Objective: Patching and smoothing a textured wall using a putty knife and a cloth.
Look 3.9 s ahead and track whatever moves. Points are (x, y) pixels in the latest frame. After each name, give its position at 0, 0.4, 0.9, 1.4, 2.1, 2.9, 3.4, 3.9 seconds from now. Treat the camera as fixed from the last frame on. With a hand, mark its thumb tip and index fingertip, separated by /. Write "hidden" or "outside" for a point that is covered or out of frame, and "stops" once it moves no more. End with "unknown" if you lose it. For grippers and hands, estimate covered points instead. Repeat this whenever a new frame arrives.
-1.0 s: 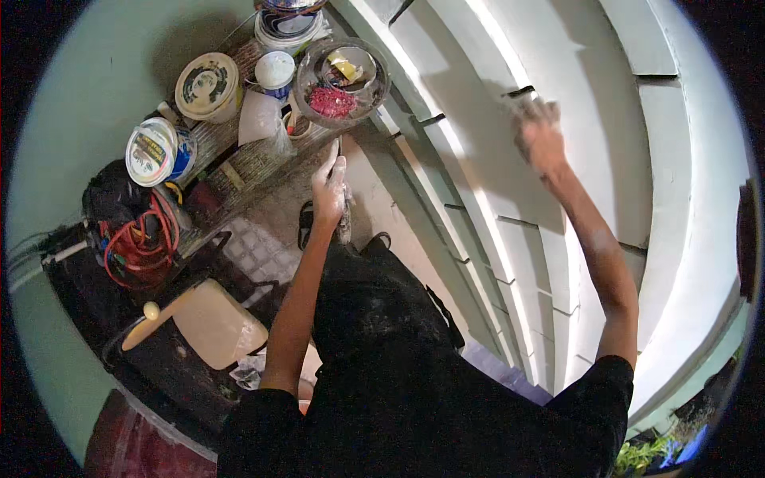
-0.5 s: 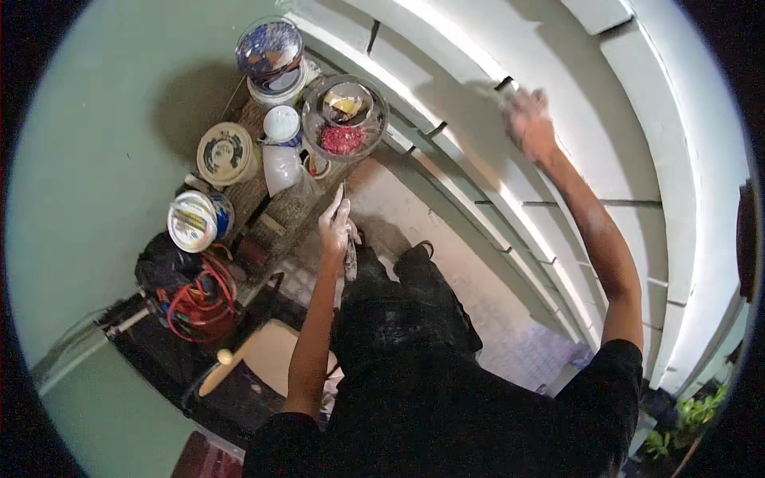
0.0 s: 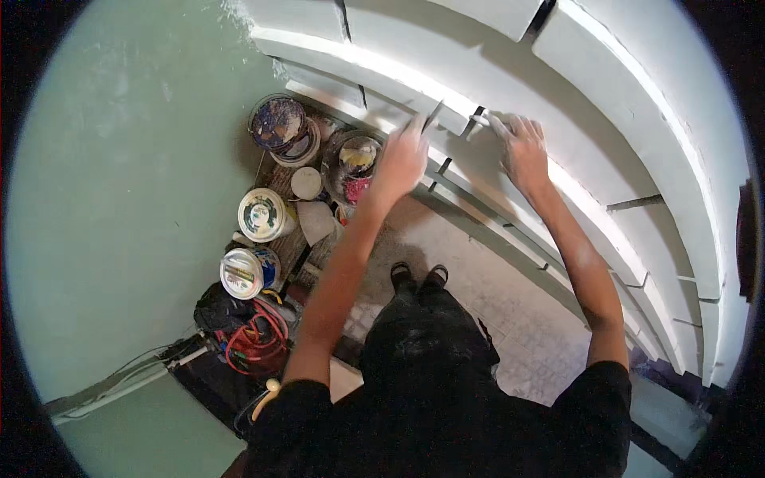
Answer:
metal putty knife: (430, 121) (430, 122) (428, 118) (418, 106) (412, 104) (404, 103) (406, 104) (382, 169)
white folded sanding cloth: (488, 121) (472, 117) (487, 120) (481, 86) (487, 92) (575, 140) (567, 143) (442, 194)
left hand: (422, 138)/(422, 120) (422, 120)/(440, 101) (409, 124)/(438, 96) (399, 112)/(420, 82) (394, 110)/(414, 79) (388, 107)/(413, 78) (386, 108)/(413, 80) (434, 150)/(433, 159)
right hand: (509, 143)/(494, 115) (487, 139)/(480, 117) (505, 145)/(493, 115) (494, 113)/(481, 86) (493, 109)/(491, 90) (554, 144)/(574, 127) (542, 143)/(561, 131) (436, 195)/(435, 184)

